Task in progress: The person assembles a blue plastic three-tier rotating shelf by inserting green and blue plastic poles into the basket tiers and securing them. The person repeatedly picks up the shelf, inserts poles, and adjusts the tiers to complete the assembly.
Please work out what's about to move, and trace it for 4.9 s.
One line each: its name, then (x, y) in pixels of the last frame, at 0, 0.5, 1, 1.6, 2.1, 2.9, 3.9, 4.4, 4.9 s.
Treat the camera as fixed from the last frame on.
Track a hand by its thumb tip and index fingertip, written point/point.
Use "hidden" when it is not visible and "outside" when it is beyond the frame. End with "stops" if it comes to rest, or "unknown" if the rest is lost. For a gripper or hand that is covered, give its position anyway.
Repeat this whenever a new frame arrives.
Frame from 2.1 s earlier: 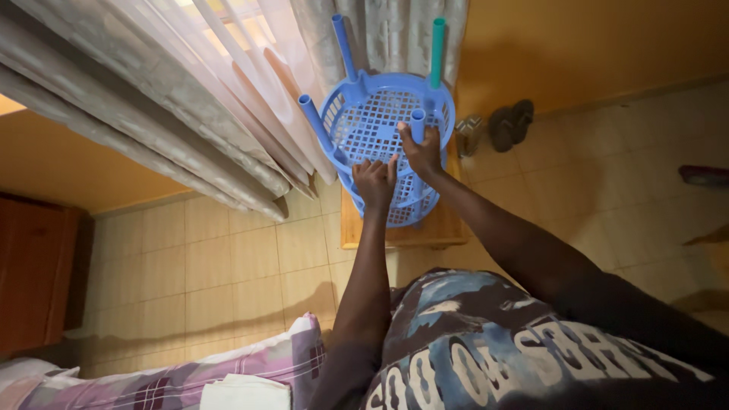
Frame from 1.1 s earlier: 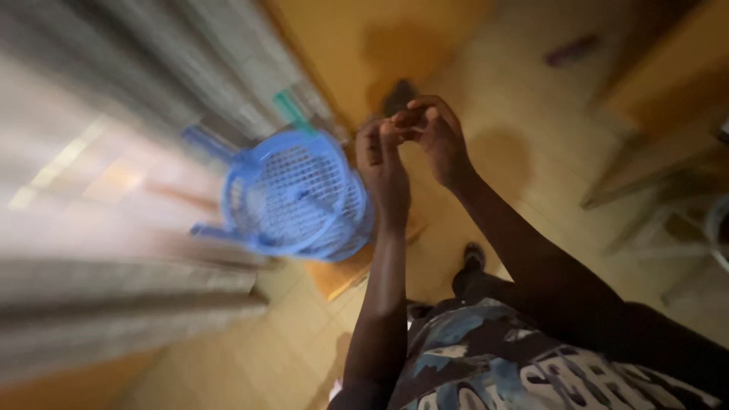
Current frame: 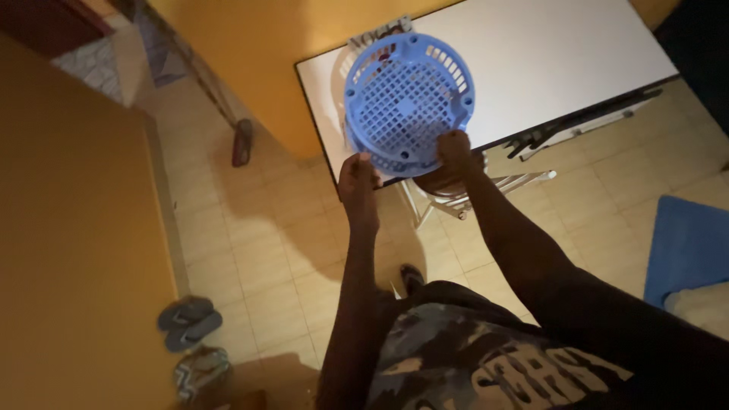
round blue basket tier: (409, 100) (411, 96) (403, 94) (300, 96) outside outside outside outside outside
left hand: (365, 160)/(368, 158) (382, 127)/(385, 131) (388, 134)/(389, 137) (284, 180)/(278, 169) outside outside outside outside outside
right hand: (443, 140)/(445, 143) (444, 138)/(453, 141) (448, 120)/(458, 125) (388, 117)/(389, 124) (157, 328)/(148, 318) (73, 390)/(68, 387) outside outside outside

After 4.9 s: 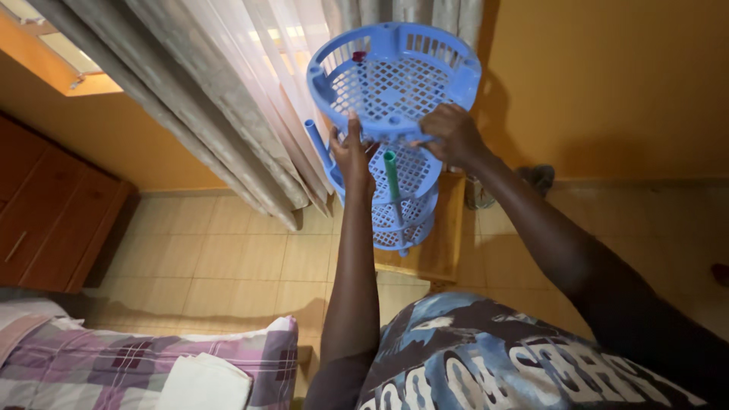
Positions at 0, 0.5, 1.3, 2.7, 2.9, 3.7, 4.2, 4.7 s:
blue plastic tiered shelf: (393, 188) (378, 180) (386, 184) (391, 187) (391, 185) (392, 183) (391, 184) (391, 193)
round blue basket tier: (393, 85) (389, 84) (390, 73) (389, 83) (388, 83) (389, 79) (382, 79) (371, 80)
left hand: (352, 125)/(341, 124) (398, 164)/(397, 165) (383, 134)/(387, 140) (383, 133)/(386, 139) (383, 134)/(384, 138) (384, 133)/(386, 137) (384, 134)/(385, 139) (380, 127)/(380, 134)
right hand: (410, 146)/(417, 130) (411, 146)/(420, 132) (398, 126)/(406, 105) (386, 109)/(375, 96) (388, 111)/(376, 97) (388, 111)/(376, 99) (387, 114)/(372, 104) (382, 108)/(367, 95)

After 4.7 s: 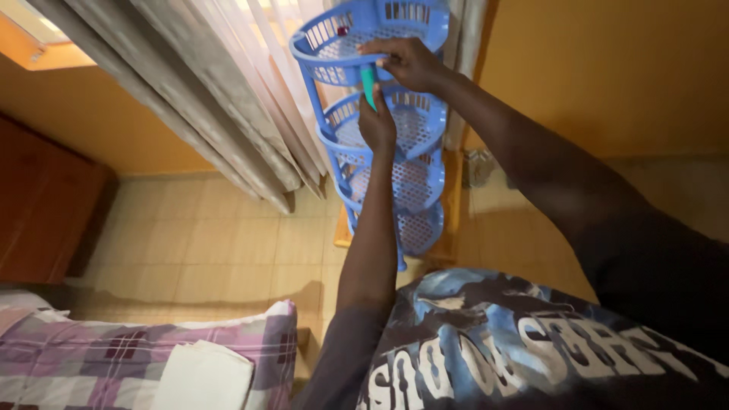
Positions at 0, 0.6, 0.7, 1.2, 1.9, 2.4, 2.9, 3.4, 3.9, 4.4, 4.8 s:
blue plastic tiered shelf: (390, 154) (386, 150) (387, 151) (395, 154) (387, 157) (385, 158) (377, 163) (381, 165) (389, 172) (401, 151) (409, 155)
round blue basket tier: (369, 36) (380, 42) (384, 46) (386, 47) (397, 47) (400, 49) (386, 62) (386, 64) (368, 58) (382, 25) (388, 34)
left hand: (378, 89)/(378, 98) (362, 102)/(368, 115) (354, 104)/(363, 120) (340, 99)/(323, 112) (427, 89)/(420, 78) (421, 96)/(418, 89) (407, 107)/(406, 104) (410, 105)/(406, 104) (372, 89)/(379, 101) (321, 60)/(337, 77) (351, 78)/(336, 87)
right hand: (381, 67)/(365, 53) (454, 73)/(479, 58) (440, 95)/(450, 83) (428, 108)/(426, 114) (447, 72)/(449, 57) (433, 70)/(409, 55) (417, 86)/(396, 72) (419, 90)/(397, 74) (446, 70)/(469, 47) (444, 77)/(442, 89) (420, 81)/(426, 85)

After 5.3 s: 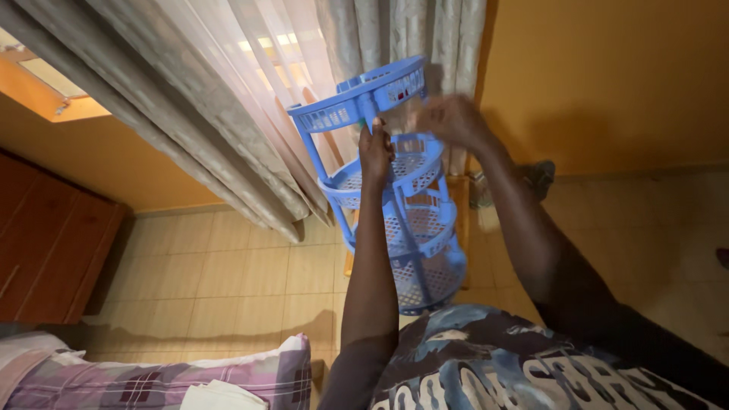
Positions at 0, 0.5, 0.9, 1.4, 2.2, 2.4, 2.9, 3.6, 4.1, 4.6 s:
blue plastic tiered shelf: (393, 199) (398, 203) (395, 204) (400, 212) (403, 190) (405, 189) (391, 201) (396, 196) (398, 186) (402, 188)
round blue basket tier: (360, 97) (370, 96) (369, 97) (375, 106) (372, 81) (368, 87) (346, 97) (363, 90) (363, 71) (357, 74)
left hand: (374, 119)/(385, 124) (377, 121)/(394, 127) (377, 119)/(392, 129) (373, 128)/(389, 138) (314, 118)/(338, 124) (322, 134)/(310, 146) (376, 106)/(383, 113) (382, 92)/(391, 103) (362, 88)/(376, 100) (306, 112)/(326, 120)
right hand: (410, 134)/(407, 125) (385, 97)/(371, 84) (396, 98)/(372, 86) (399, 118)/(379, 92) (431, 122)/(433, 130) (416, 128)/(422, 131) (408, 126)/(406, 115) (373, 86)/(367, 76) (455, 82)/(473, 73) (424, 105)/(427, 119)

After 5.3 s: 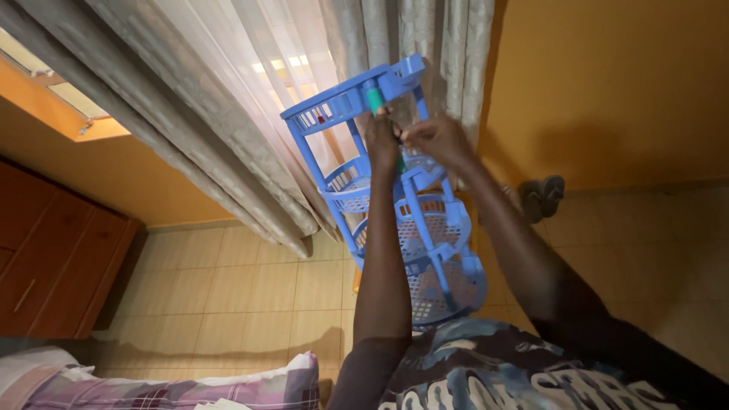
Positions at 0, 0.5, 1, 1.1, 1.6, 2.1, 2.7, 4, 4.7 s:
blue plastic tiered shelf: (399, 203) (402, 204) (399, 202) (399, 202) (404, 201) (398, 190) (403, 177) hidden hidden
round blue basket tier: (354, 96) (362, 102) (356, 100) (356, 101) (369, 109) (386, 120) (390, 113) hidden hidden
left hand: (382, 108)/(394, 110) (385, 112)/(397, 118) (379, 110)/(394, 123) (378, 109)/(393, 122) (403, 139)/(395, 148) (417, 173)/(414, 173) (438, 183)/(426, 175) outside outside
right hand: (411, 130)/(411, 127) (379, 72)/(367, 80) (383, 52)/(364, 85) (382, 52)/(363, 85) (401, 142)/(401, 111) (415, 171)/(417, 156) (454, 153)/(450, 133) outside outside

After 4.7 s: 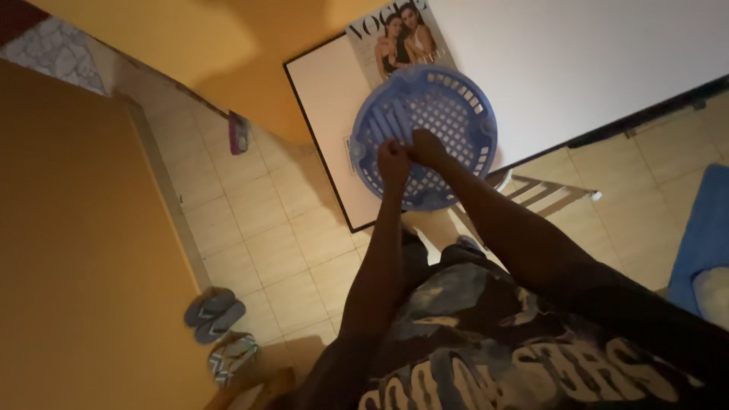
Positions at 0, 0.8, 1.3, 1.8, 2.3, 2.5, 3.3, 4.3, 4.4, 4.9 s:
blue plastic pole: hidden (148, 320) outside outside outside outside outside hidden hidden hidden
blue plastic pole: hidden (231, 217) outside outside outside outside outside outside outside outside
left hand: (397, 139)/(392, 135) (137, 305)/(153, 285) outside outside outside outside outside outside outside outside
right hand: (395, 144)/(406, 139) (235, 218)/(235, 233) outside outside outside outside outside outside outside outside

